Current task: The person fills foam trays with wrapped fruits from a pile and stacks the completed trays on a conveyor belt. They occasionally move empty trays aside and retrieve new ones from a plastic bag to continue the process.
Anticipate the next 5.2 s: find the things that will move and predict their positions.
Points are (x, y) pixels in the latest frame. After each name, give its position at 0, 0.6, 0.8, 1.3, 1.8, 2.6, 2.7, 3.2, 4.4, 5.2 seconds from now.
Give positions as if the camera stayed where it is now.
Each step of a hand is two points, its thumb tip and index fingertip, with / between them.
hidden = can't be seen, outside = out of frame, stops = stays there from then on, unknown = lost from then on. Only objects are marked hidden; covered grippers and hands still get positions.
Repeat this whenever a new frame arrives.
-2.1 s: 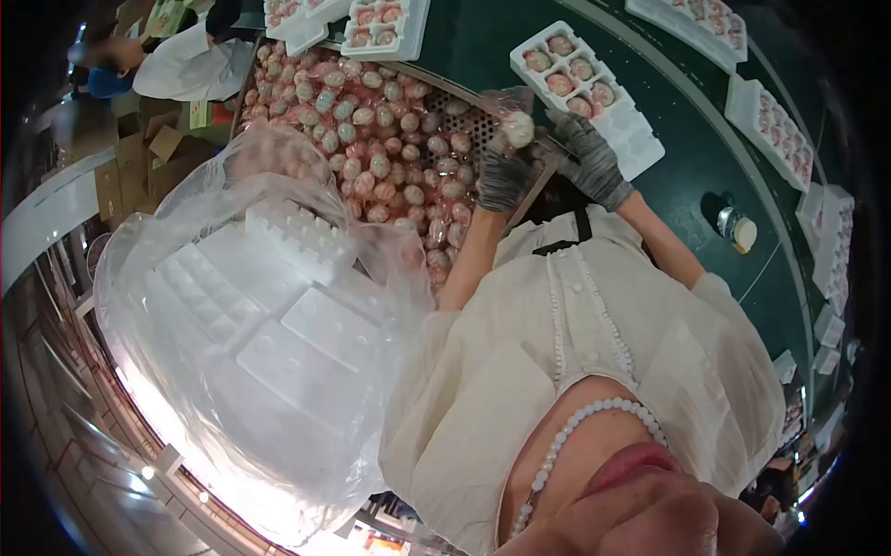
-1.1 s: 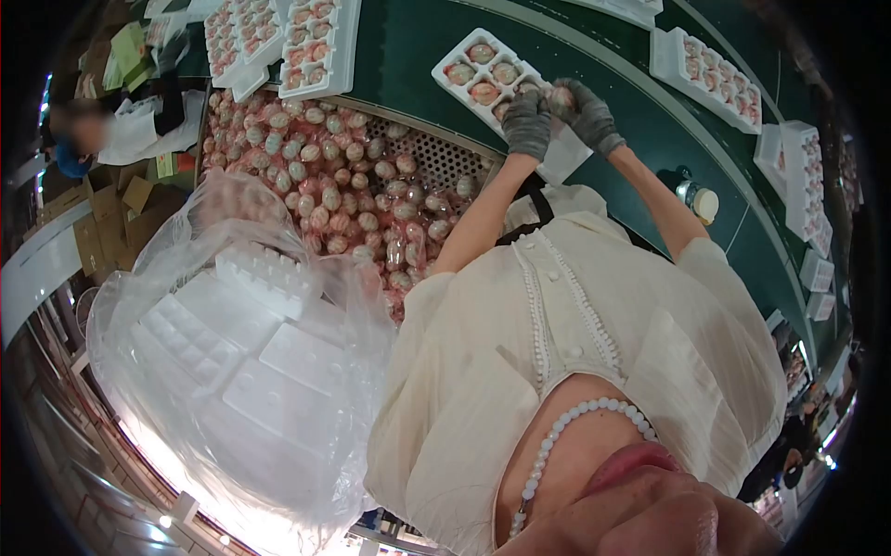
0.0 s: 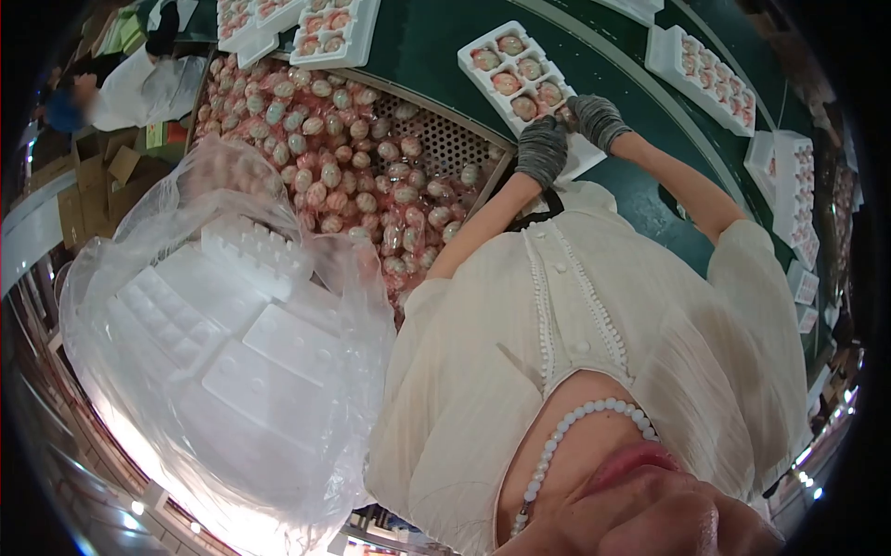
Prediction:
plastic-wrapped fruit: (568, 117) (567, 97) (574, 100) (577, 97) (587, 109) stops
plastic-wrapped fruit: hidden hidden hidden (470, 173) (504, 138) (566, 150) (567, 149) (554, 206) hidden hidden
plastic-wrapped fruit: hidden hidden hidden hidden hidden hidden hidden hidden (412, 122) (587, 126)
left hand: (559, 142)/(558, 130) (556, 119)/(560, 106) (473, 141)/(462, 132) (475, 178)/(461, 169) (478, 127)/(502, 130) (542, 141)/(546, 133) (546, 141)/(553, 138) (458, 170)/(463, 173) (399, 131)/(401, 128) (562, 131)/(556, 125)
right hand: (570, 120)/(574, 111) (571, 104)/(572, 97) (575, 106)/(576, 99) (578, 101)/(578, 88) (508, 150)/(500, 124) (568, 160)/(566, 127) (580, 163)/(583, 128) (551, 204)/(546, 204) (560, 225)/(553, 218) (579, 140)/(600, 100)

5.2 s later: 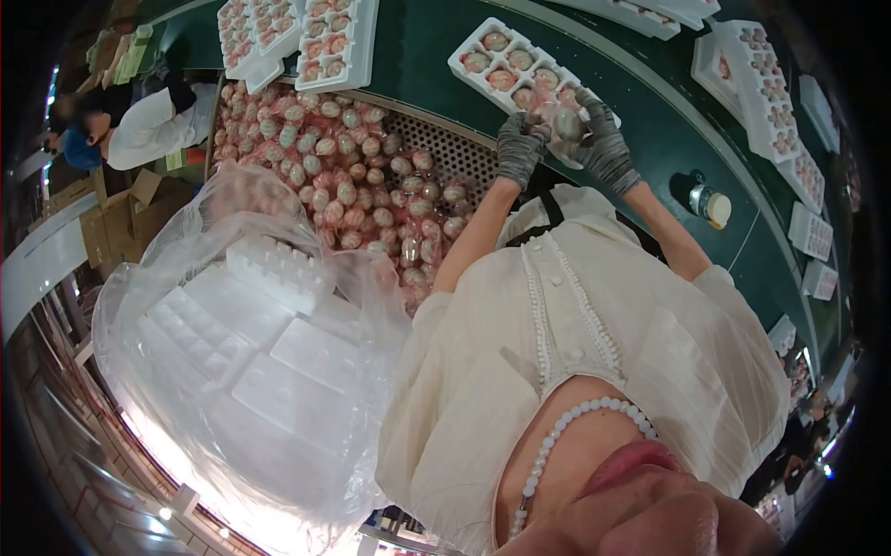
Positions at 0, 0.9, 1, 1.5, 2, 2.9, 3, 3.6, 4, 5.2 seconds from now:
plastic-wrapped fruit: (565, 124) (561, 118) (560, 114) (555, 122) (559, 124) (517, 121) stops
plastic-wrapped fruit: hidden hidden hidden hidden hidden (582, 154) (597, 148) (598, 143) (597, 140) (573, 127)
left hand: (547, 130)/(542, 124) (544, 128)/(538, 119) (546, 137)/(542, 122) (536, 146)/(536, 125) (463, 193)/(456, 182) (569, 142)/(569, 140) (584, 130)/(580, 127) (586, 141)/(581, 126) (584, 160)/(587, 134) (433, 182)/(408, 173)
right hand: (560, 139)/(575, 95) (561, 124)/(564, 108) (562, 123)/(566, 111) (559, 129)/(557, 119) (555, 129)/(556, 117) (586, 170)/(586, 140) (600, 160)/(602, 132) (602, 153)/(604, 134) (603, 151)/(599, 133) (568, 134)/(572, 119)

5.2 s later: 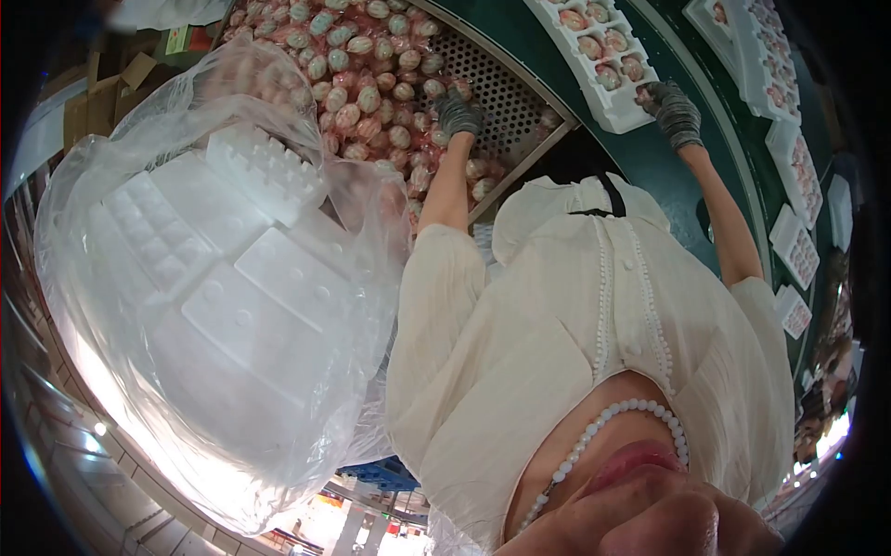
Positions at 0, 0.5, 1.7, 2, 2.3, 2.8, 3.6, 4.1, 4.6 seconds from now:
plastic-wrapped fruit: hidden (476, 84) (647, 127) (651, 127) (642, 120) (634, 120) (616, 118) (623, 119) (626, 118)
left hand: (476, 104)/(450, 88) (483, 89)/(480, 83) (614, 110)/(599, 89) (613, 106)/(613, 97) (604, 104)/(607, 97) (602, 125)/(604, 109) (589, 114)/(589, 102) (463, 144)/(440, 123) (458, 141)/(444, 133)
right hand: (643, 102)/(649, 90) (646, 102)/(651, 89) (624, 135)/(635, 115) (630, 147)/(648, 115) (625, 128)/(639, 116) (626, 126)/(631, 107) (616, 124)/(619, 102) (620, 123)/(627, 106) (621, 121)/(628, 108)

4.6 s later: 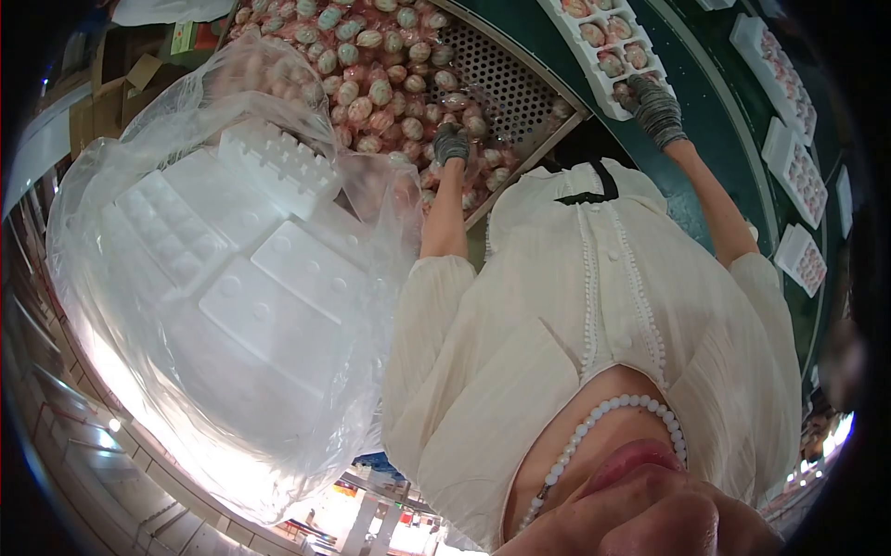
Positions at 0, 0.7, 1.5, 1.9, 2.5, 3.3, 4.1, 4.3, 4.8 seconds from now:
white foam tray of wrapped fruits: (606, 31) (606, 31) (611, 48) (593, 46) (577, 29) outside outside stops
plastic-wrapped fruit: (624, 93) (647, 121) (647, 121) (647, 121) (647, 121) hidden hidden hidden hidden
plastic-wrapped fruit: (450, 124) (634, 138) (466, 144) (483, 170) (510, 87) (467, 152) (453, 216) (381, 250) (359, 225)
left hand: (465, 131)/(451, 124) (616, 121)/(620, 117) (466, 148)/(466, 150) (485, 163)/(487, 167) (504, 107)/(504, 100) (469, 171)/(467, 167) (451, 218)/(431, 209) (387, 257)/(368, 255) (362, 241)/(345, 241)
right hand: (622, 99)/(629, 86) (627, 165)/(624, 132) (650, 77)/(660, 62) (629, 73)/(636, 69) (606, 68)/(624, 61) outside (328, 201)/(321, 182) (277, 238)/(258, 215) (233, 296)/(217, 282)

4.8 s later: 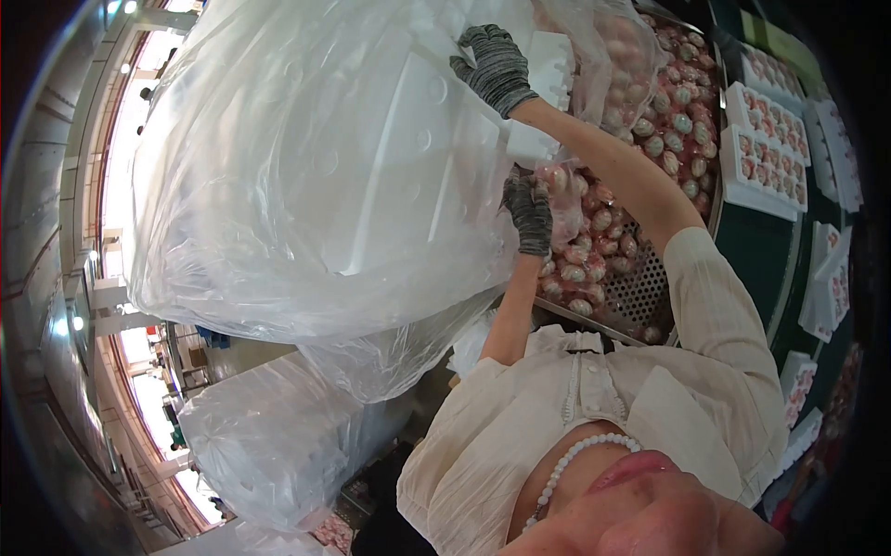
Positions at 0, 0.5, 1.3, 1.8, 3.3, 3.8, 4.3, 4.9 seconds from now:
plastic-wrapped fruit: (553, 179) (541, 165) (551, 165) (640, 295) (727, 378) (709, 397) (707, 406) (704, 394)
flat white foam lid: (480, 49) (631, 104) (713, 311) stops
white foam compartment tray: (543, 95) (543, 95) (543, 95) (661, 136) (715, 334) stops
left hand: (537, 188)/(526, 170) (532, 166)/(520, 153) (529, 165)/(515, 148) (604, 278)/(607, 255) (698, 321)/(701, 320) (683, 350)/(682, 348) (690, 363)/(690, 360) (672, 361)/(678, 357)
right hand: (456, 64)/(469, 42) (637, 200)/(648, 183) (587, 173)/(600, 153) (645, 258)/(674, 233) (699, 362)/(707, 358) (683, 376)/(693, 374) (675, 376)/(687, 377) (682, 372)/(690, 374)

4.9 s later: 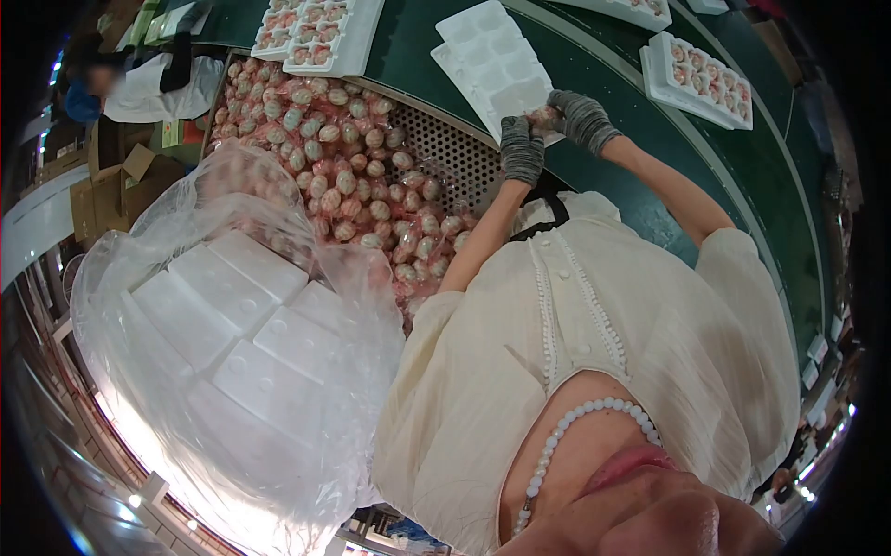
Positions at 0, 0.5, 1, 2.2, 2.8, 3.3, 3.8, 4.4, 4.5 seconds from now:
plastic-wrapped fruit: (544, 120) (545, 124) (538, 123) (522, 140) (563, 190) stops
plastic-wrapped fruit: hidden hidden hidden hidden hidden hidden (354, 175) (495, 161) (514, 161)
white foam compartment tray: (497, 72) (497, 72) (497, 72) (473, 102) (527, 105) (547, 121) (571, 132) (530, 132) (530, 132)
left hand: (534, 130)/(530, 121) (532, 134)/(533, 121) (531, 134)/(536, 119) (508, 152)/(503, 135) (516, 141)/(498, 144) (369, 174)/(345, 173) (366, 178)/(346, 176) (493, 169)/(492, 149) (512, 167)/(505, 145)
right hand: (549, 117)/(554, 104) (552, 127)/(555, 117) (548, 127)/(556, 118) (532, 121)/(542, 107) (568, 124)/(569, 105) (577, 148)/(592, 131) (593, 166)/(608, 154) (538, 175)/(538, 139) (521, 186)/(520, 148)

